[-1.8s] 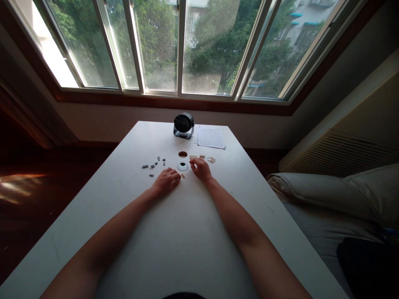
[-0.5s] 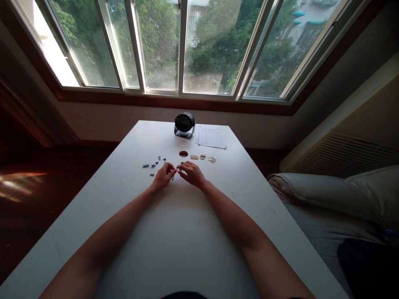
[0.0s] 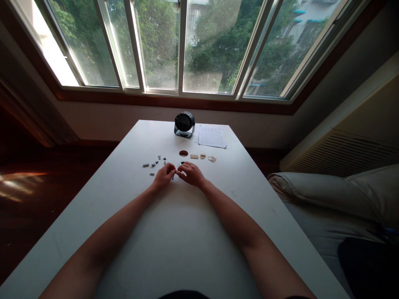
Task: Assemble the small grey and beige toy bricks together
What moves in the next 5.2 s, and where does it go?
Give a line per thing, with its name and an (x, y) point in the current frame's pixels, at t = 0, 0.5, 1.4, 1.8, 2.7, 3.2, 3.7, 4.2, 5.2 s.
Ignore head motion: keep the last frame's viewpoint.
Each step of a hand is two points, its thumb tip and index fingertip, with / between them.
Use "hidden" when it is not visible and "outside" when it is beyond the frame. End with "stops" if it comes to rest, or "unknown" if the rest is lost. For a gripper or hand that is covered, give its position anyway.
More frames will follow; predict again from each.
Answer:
small beige brick: (176, 171) (178, 171) (176, 170) (176, 170) (208, 158) (209, 158) (208, 157) (205, 158) (203, 157)
left hand: (176, 171)/(175, 172) (177, 171)/(177, 171) (176, 170)/(176, 173) (175, 170)/(176, 174) (179, 180)/(183, 177) stops
right hand: (178, 173)/(179, 173) (178, 173)/(181, 174) (179, 172)/(179, 172) (179, 171)/(178, 171) (212, 158)/(212, 158) (212, 158)/(211, 157) (210, 159)/(210, 156) (207, 158)/(207, 158) (207, 157)/(206, 157)

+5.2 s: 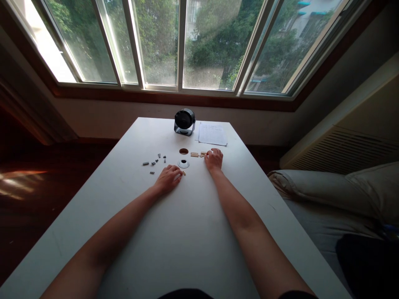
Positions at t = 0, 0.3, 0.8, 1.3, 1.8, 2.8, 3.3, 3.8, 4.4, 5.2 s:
small beige brick: (184, 174) (184, 174) hidden hidden hidden (175, 168) (176, 168) (175, 168) (191, 157) (203, 157)
left hand: (181, 178)/(184, 176) (180, 178)/(184, 176) (180, 178)/(185, 174) (175, 177)/(180, 173) (173, 172)/(176, 171) stops
right hand: (208, 155)/(207, 155) (211, 155)/(211, 155) (207, 154)/(206, 153) (190, 162)/(188, 163) (182, 169)/(180, 169) (178, 170)/(177, 171) (178, 170)/(177, 170) (178, 171)/(177, 170) (193, 158)/(192, 159) (205, 157)/(207, 158)

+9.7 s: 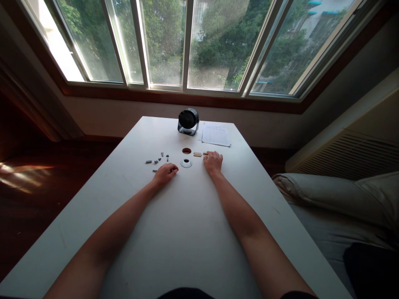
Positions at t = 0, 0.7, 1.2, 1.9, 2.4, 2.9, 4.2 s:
long grey brick: (148, 162) (148, 162) (148, 162) (149, 160) (172, 163) (177, 165) (176, 165)
left hand: (176, 171)/(178, 171) (176, 171)/(178, 172) (170, 165)/(172, 166) (150, 161)/(152, 158) (171, 164)/(172, 160) (176, 165)/(177, 164) (176, 165)/(176, 167)
right hand: (206, 157)/(207, 153) (209, 157)/(207, 157) (207, 157)/(206, 155) (202, 157)/(201, 157) (185, 165)/(182, 162) (180, 169)/(177, 168) (180, 168)/(178, 167)

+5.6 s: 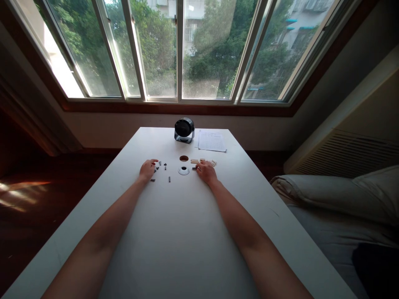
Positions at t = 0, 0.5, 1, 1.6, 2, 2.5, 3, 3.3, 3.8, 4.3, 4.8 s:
small grey brick: (160, 164) (155, 163) (153, 164) (167, 169) (181, 179) stops
left hand: (153, 166)/(158, 162) (156, 165)/(156, 164) (152, 166)/(153, 166) (165, 170)/(166, 168) (182, 178)/(181, 178) (181, 177)/(183, 178) (182, 178)/(183, 179) (182, 179)/(183, 178) (174, 173)/(173, 167) (182, 181)/(183, 178) (181, 181)/(183, 178)
right hand: (198, 169)/(196, 168) (198, 172)/(196, 170) (193, 177)/(191, 176) (185, 181)/(182, 175) (186, 181)/(183, 180) stops

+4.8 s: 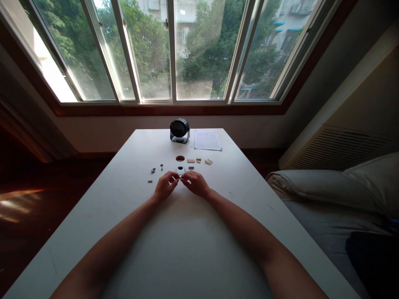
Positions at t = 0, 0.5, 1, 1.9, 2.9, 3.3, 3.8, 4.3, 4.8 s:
small grey brick: (180, 177) (179, 177) (179, 178) (179, 179) (192, 171) stops
left hand: (178, 180)/(179, 178) (178, 180)/(179, 179) (174, 177)/(175, 177) (177, 182)/(178, 181) (178, 184)/(180, 183) (178, 184)/(180, 184) (178, 184)/(180, 184) (178, 184)/(180, 184) (153, 174)/(155, 172)
right hand: (182, 181)/(183, 180) (183, 180)/(183, 180) (183, 181)/(183, 180) (182, 181)/(182, 181) (196, 172)/(195, 168) (192, 174)/(191, 173) stops

